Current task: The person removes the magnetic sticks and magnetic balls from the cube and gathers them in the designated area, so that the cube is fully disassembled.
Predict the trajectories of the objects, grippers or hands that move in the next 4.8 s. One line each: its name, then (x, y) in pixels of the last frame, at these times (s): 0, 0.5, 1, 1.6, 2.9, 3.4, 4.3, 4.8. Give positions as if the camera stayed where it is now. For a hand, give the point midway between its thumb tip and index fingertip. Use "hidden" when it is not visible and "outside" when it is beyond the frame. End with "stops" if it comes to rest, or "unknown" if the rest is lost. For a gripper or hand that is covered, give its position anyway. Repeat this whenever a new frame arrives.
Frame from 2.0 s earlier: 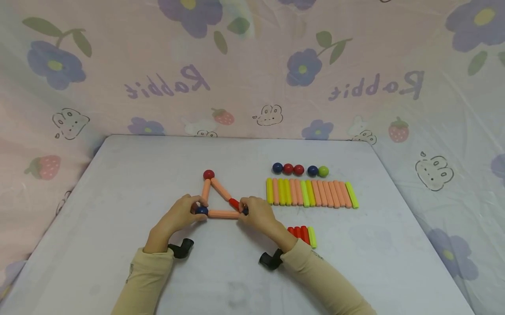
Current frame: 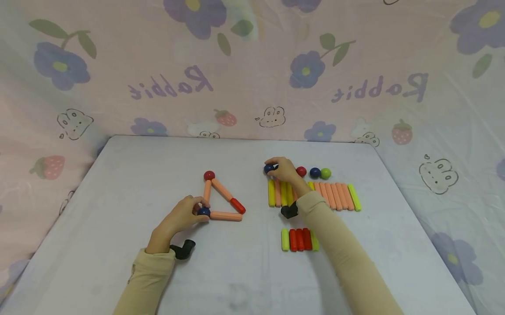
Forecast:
long pink magnetic stick: (226, 216) (226, 216) (226, 216) (220, 215) (225, 212) (241, 211) (261, 193) (264, 192)
right hand: (269, 169) (268, 168) (245, 187) (214, 215) (219, 211) (233, 200) (259, 180) (263, 180)

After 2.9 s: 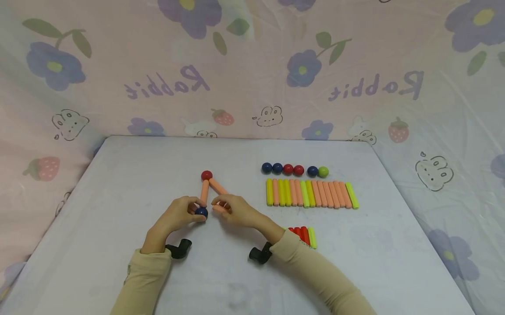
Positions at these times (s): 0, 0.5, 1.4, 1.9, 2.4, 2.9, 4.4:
long pink magnetic stick: (223, 212) (239, 210) (259, 192) (262, 191) stops
right hand: (217, 211) (231, 200) (257, 179) (261, 179) (263, 182) (262, 180) (235, 203)

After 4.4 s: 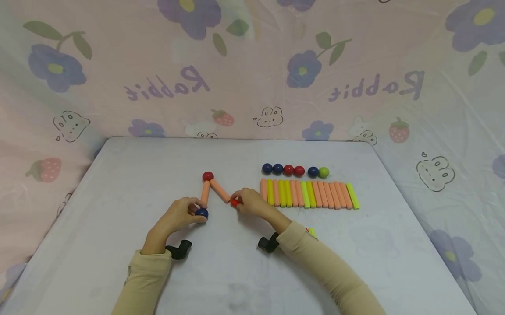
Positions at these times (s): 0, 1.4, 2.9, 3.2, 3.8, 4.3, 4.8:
long pink magnetic stick: (220, 191) (220, 191) (220, 191) (219, 192) (218, 190) (220, 189) (237, 192)
short red magnetic stick: (235, 203) (272, 232) (275, 239) stops
right hand: (236, 204) (271, 227) (230, 206) (222, 193) (215, 185) (216, 186) (234, 183)

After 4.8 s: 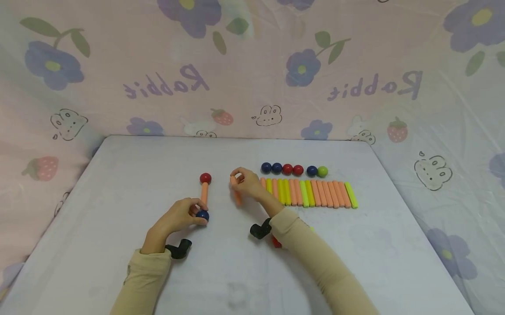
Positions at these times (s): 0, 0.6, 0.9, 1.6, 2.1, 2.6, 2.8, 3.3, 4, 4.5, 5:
dark blue magnetic ball: (203, 215) (203, 215) (202, 215) (204, 215) (218, 213) (221, 209) (226, 208) (234, 210) (234, 208) (237, 200) (244, 181)
red magnetic ball: (205, 179) (205, 179) (205, 179) (203, 178) (199, 179) (197, 182) (198, 184) (193, 204) (193, 209) stops
long pink magnetic stick: (236, 191) (255, 190) stops
long pink magnetic stick: (204, 195) (204, 195) (204, 195) (204, 195) (208, 194) (209, 195) (211, 198) (214, 208) stops
left hand: (207, 219) (207, 219) (207, 219) (209, 218) (220, 217) (215, 211) (205, 203) (203, 205) (202, 213) stops
right hand: (233, 182) (252, 179) (255, 180) (251, 181) (225, 208) (221, 211) (223, 211) (231, 215) (230, 214) (232, 206) (243, 184)

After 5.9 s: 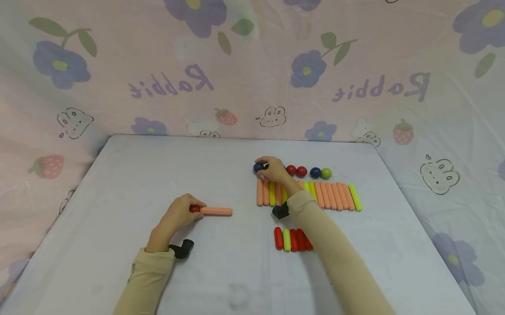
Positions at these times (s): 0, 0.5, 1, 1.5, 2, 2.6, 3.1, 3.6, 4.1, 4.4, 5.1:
long pink magnetic stick: (216, 211) (217, 212) (222, 212) (217, 211) (216, 212) (228, 206) (239, 200) (247, 193) (252, 192) stops
right hand: (258, 167) (260, 164) (238, 188) (214, 213) (213, 212) (219, 201) (235, 189) (247, 182) (251, 179) stops

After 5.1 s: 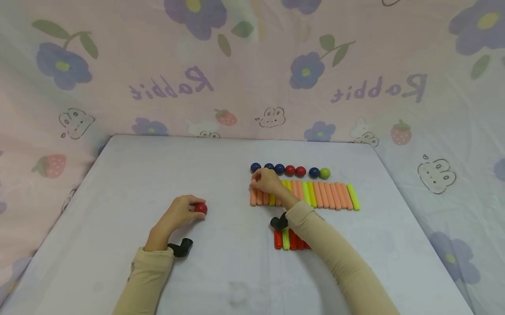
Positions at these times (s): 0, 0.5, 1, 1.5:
red magnetic ball: (201, 209) (210, 197) (232, 171) (242, 166)
left hand: (206, 212) (215, 197) (236, 171) (245, 165)
right hand: (253, 182) (256, 183) (257, 195) (256, 206)

